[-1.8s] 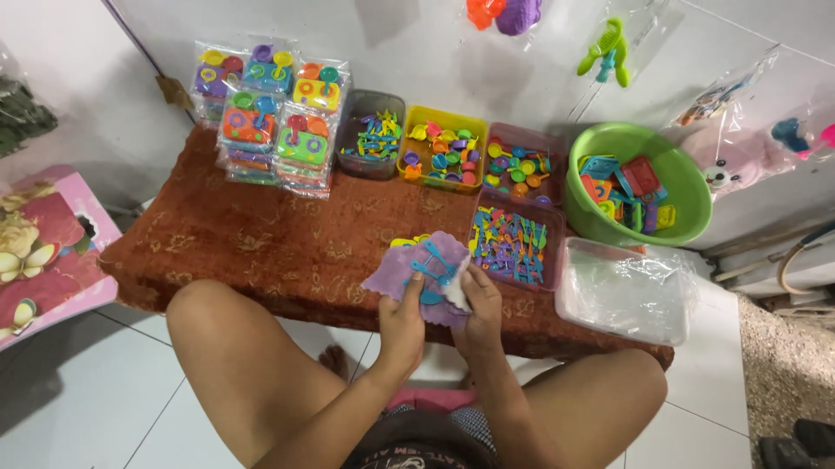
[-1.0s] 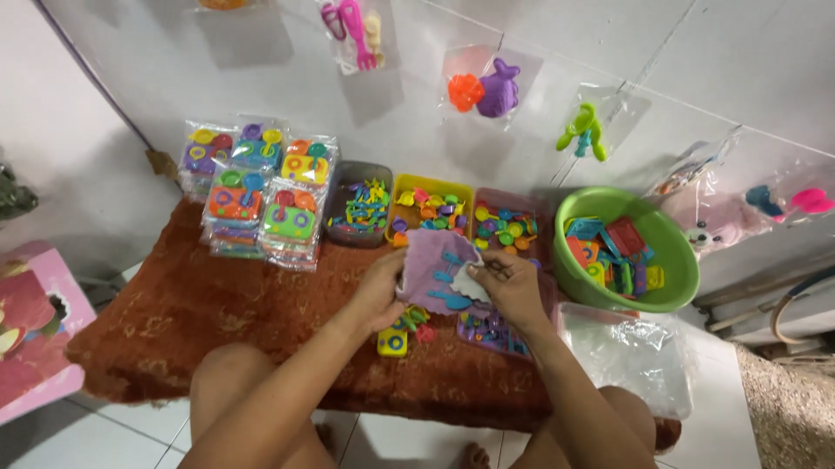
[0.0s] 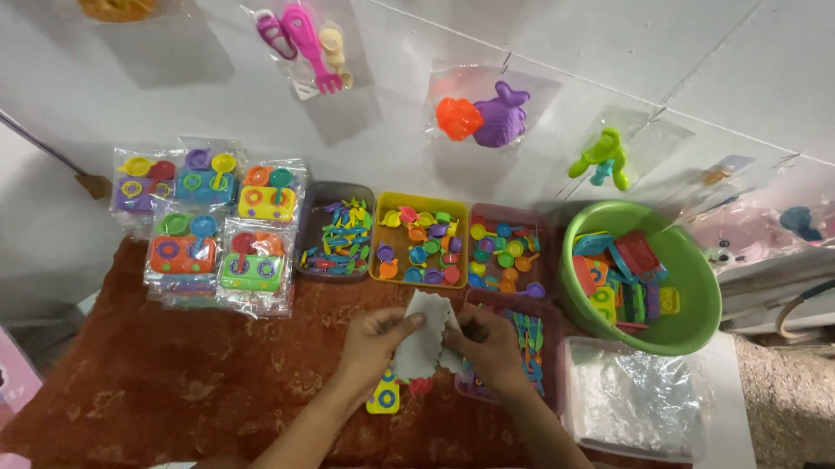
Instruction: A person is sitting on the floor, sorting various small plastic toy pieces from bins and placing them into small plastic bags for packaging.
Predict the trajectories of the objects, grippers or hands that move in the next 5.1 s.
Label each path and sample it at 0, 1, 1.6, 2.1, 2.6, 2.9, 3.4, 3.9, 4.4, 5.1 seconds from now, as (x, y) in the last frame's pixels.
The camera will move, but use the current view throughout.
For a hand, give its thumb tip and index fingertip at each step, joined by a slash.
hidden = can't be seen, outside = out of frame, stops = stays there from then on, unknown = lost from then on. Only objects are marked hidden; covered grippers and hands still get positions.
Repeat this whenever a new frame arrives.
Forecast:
purple and white cloth: (425, 336) (394, 407) (447, 361) (430, 343) (424, 340) (421, 346) (437, 357) (446, 338) (428, 322) (433, 340)
left hand: (415, 323)/(422, 320) (388, 401)/(380, 387) (447, 352)/(436, 341) (427, 340)/(414, 320) (416, 341)/(405, 320) (418, 344)/(411, 332) (432, 358)/(428, 345) (450, 344)/(435, 322) (420, 350)/(410, 324) (429, 347)/(423, 332)
right hand: (447, 337)/(446, 333) (412, 390)/(416, 394) (470, 341)/(466, 344) (439, 350)/(444, 337) (434, 343)/(440, 326) (436, 350)/(436, 349) (452, 359)/(454, 359) (457, 354)/(464, 352) (463, 350)/(464, 336) (474, 337)/(488, 370)

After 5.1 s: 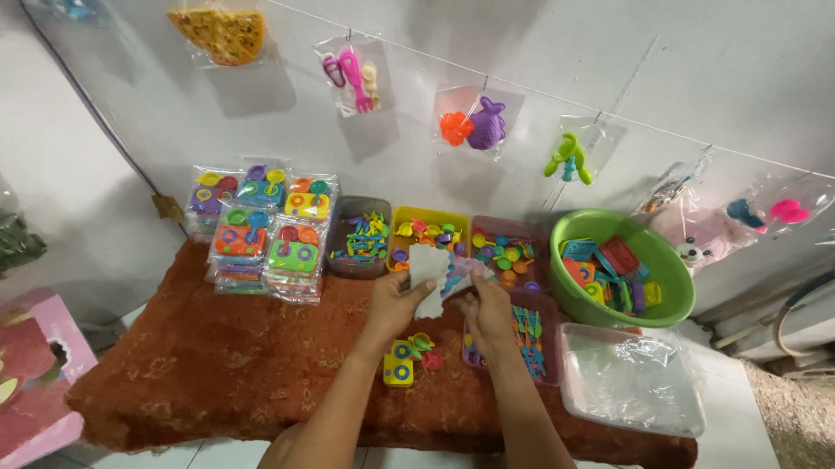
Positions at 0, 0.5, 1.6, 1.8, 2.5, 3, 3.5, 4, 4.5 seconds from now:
purple and white cloth: (437, 276) (437, 275) (444, 276) (445, 278) (444, 283) (441, 286) (441, 283) (439, 295) (435, 300)
right hand: (470, 266)/(482, 294) (452, 287)/(461, 276) (454, 286)/(459, 279) (445, 296)/(454, 278) (448, 281)/(452, 273) (447, 287)/(451, 276) (450, 283)/(449, 275) (453, 282)/(452, 284) (449, 292)/(450, 289)

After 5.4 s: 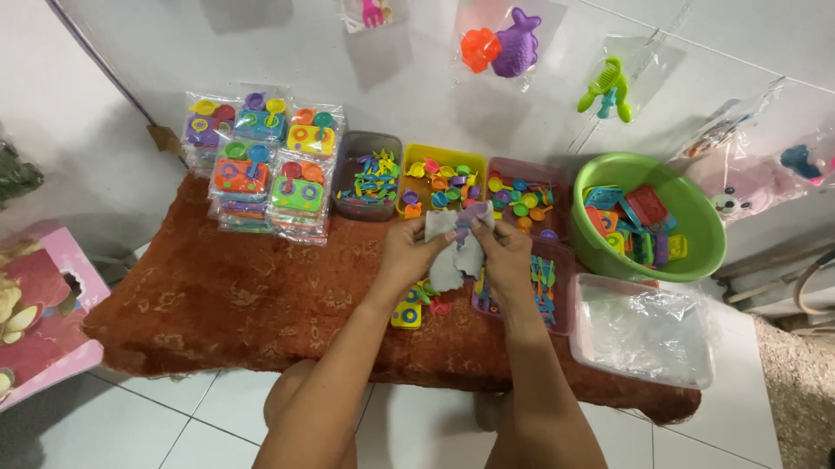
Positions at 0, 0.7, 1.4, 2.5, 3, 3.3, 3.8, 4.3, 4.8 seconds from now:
purple and white cloth: (455, 244) (444, 232) (446, 243) (452, 228) (445, 230) (440, 233) (438, 241) (388, 213) (374, 234)
blue toy utensils: hidden hidden hidden (448, 211) (446, 214) (448, 218) (457, 221) (448, 246) (395, 295)
left hand: (455, 234)/(448, 224) (433, 231)/(431, 222) (449, 241)/(442, 226) (449, 242)/(443, 225) (435, 219)/(438, 229) (432, 216)/(431, 216) (436, 227)/(439, 224) (374, 201)/(379, 197) (353, 220)/(353, 207)
right hand: (478, 221)/(473, 226) (483, 220)/(473, 219) (459, 237)/(462, 234) (461, 227)/(461, 232) (460, 229)/(461, 237) (466, 224)/(458, 239) (457, 227)/(464, 229) (470, 247)/(464, 250) (484, 255)/(479, 245)

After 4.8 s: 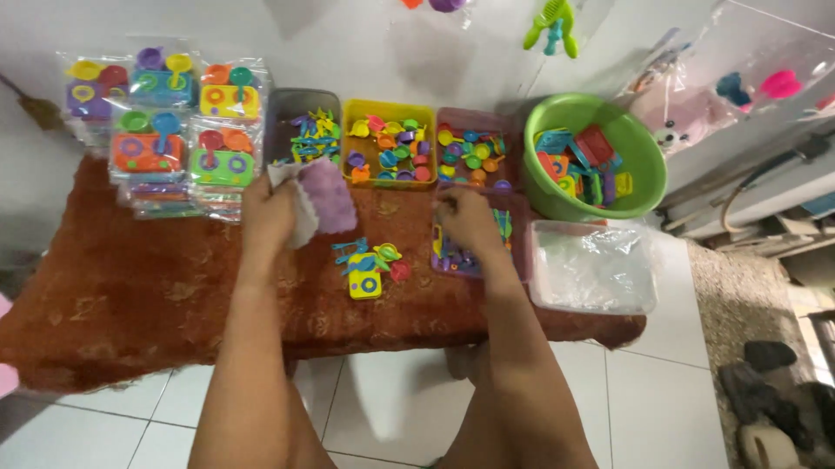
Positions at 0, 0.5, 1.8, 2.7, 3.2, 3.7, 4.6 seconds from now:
purple and white cloth: (317, 199) (289, 257) (270, 266) stops
yellow toy stove: (364, 276) (364, 276) (364, 276) (364, 280) (370, 271) (431, 181) (447, 197)
clear plastic bag: hidden hidden (405, 227) (356, 233) (354, 228) (380, 231) (398, 258)
left hand: (293, 186)/(292, 170) (278, 219)/(263, 201) (398, 203)/(394, 198) (360, 194)/(350, 191) (356, 192)/(347, 189) (385, 212)/(382, 205) (421, 232)/(417, 220)
right hand: (441, 210)/(435, 201) (555, 274)/(576, 269) (439, 195)/(436, 195) (371, 290)/(375, 266) (373, 277)/(369, 260) (447, 166)/(455, 153) (464, 188)/(472, 161)

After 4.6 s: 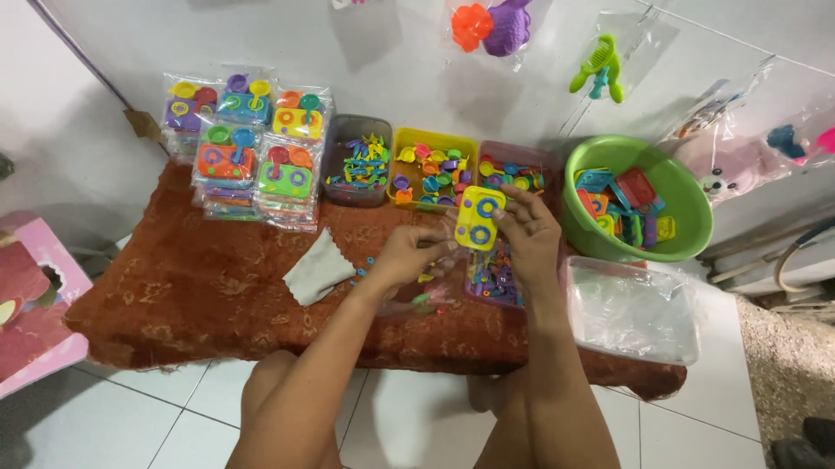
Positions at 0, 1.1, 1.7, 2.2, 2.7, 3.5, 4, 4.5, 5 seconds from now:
yellow toy stove: (479, 218) (470, 237) (471, 238) (469, 248) (453, 224) (444, 229) (438, 233) (441, 213) (453, 219)
clear plastic bag: (428, 274) (428, 274) (428, 275) (431, 281) (430, 264) (437, 262) (439, 249) (445, 211) (460, 204)
left hand: (452, 251)/(449, 240) (447, 238)/(446, 233) (449, 240)/(448, 233) (448, 242)/(448, 235) (439, 220)/(432, 191) (431, 216)/(427, 199) (432, 213)/(433, 201) (452, 242)/(438, 189) (452, 257)/(447, 230)
right hand: (496, 212)/(504, 188) (475, 223)/(478, 203) (488, 219)/(485, 205) (474, 220)/(467, 216) (463, 221)/(468, 198) (459, 226)/(460, 217) (458, 224)/(455, 214) (466, 198)/(468, 192) (485, 167)/(485, 169)

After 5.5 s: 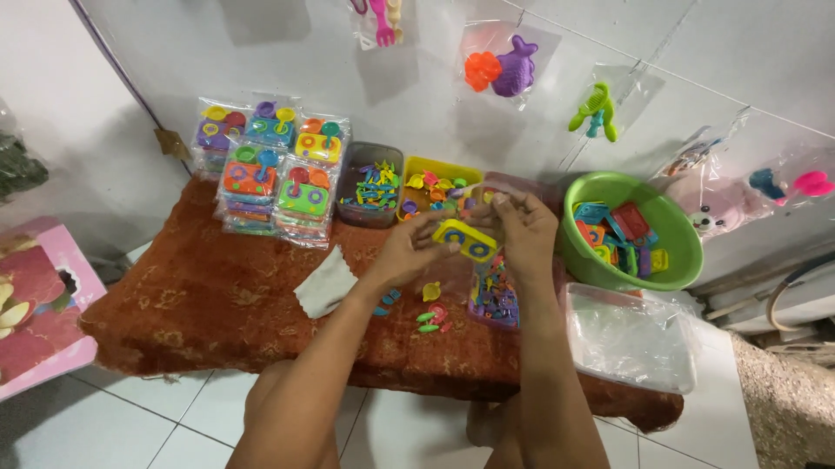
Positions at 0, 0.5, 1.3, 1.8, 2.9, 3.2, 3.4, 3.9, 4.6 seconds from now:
yellow toy stove: (465, 240) (447, 253) (469, 265) (465, 281) (400, 258) (399, 269) (398, 269) (408, 291) (406, 311)
clear plastic bag: (466, 232) (449, 233) (469, 244) (472, 247) (387, 208) (391, 212) (392, 212) (428, 245) (442, 272)
red toy pan: (437, 315) (437, 315) (437, 315) (437, 315) hidden hidden (434, 311) (465, 229) (446, 286)
left hand: (458, 251)/(455, 211) (439, 229)/(438, 231) (451, 261)/(455, 253) (450, 273)/(452, 262) (386, 213)/(402, 210) (390, 215)/(405, 213) (394, 215)/(407, 213) (429, 241)/(435, 242) (446, 278)/(453, 277)
right hand: (501, 196)/(500, 199) (463, 235)/(461, 232) (490, 227)/(486, 225) (499, 224)/(493, 226) (442, 315)/(438, 318) (436, 327)/(439, 320) (445, 302)/(437, 297) (478, 237)/(482, 231) (494, 238)/(485, 232)

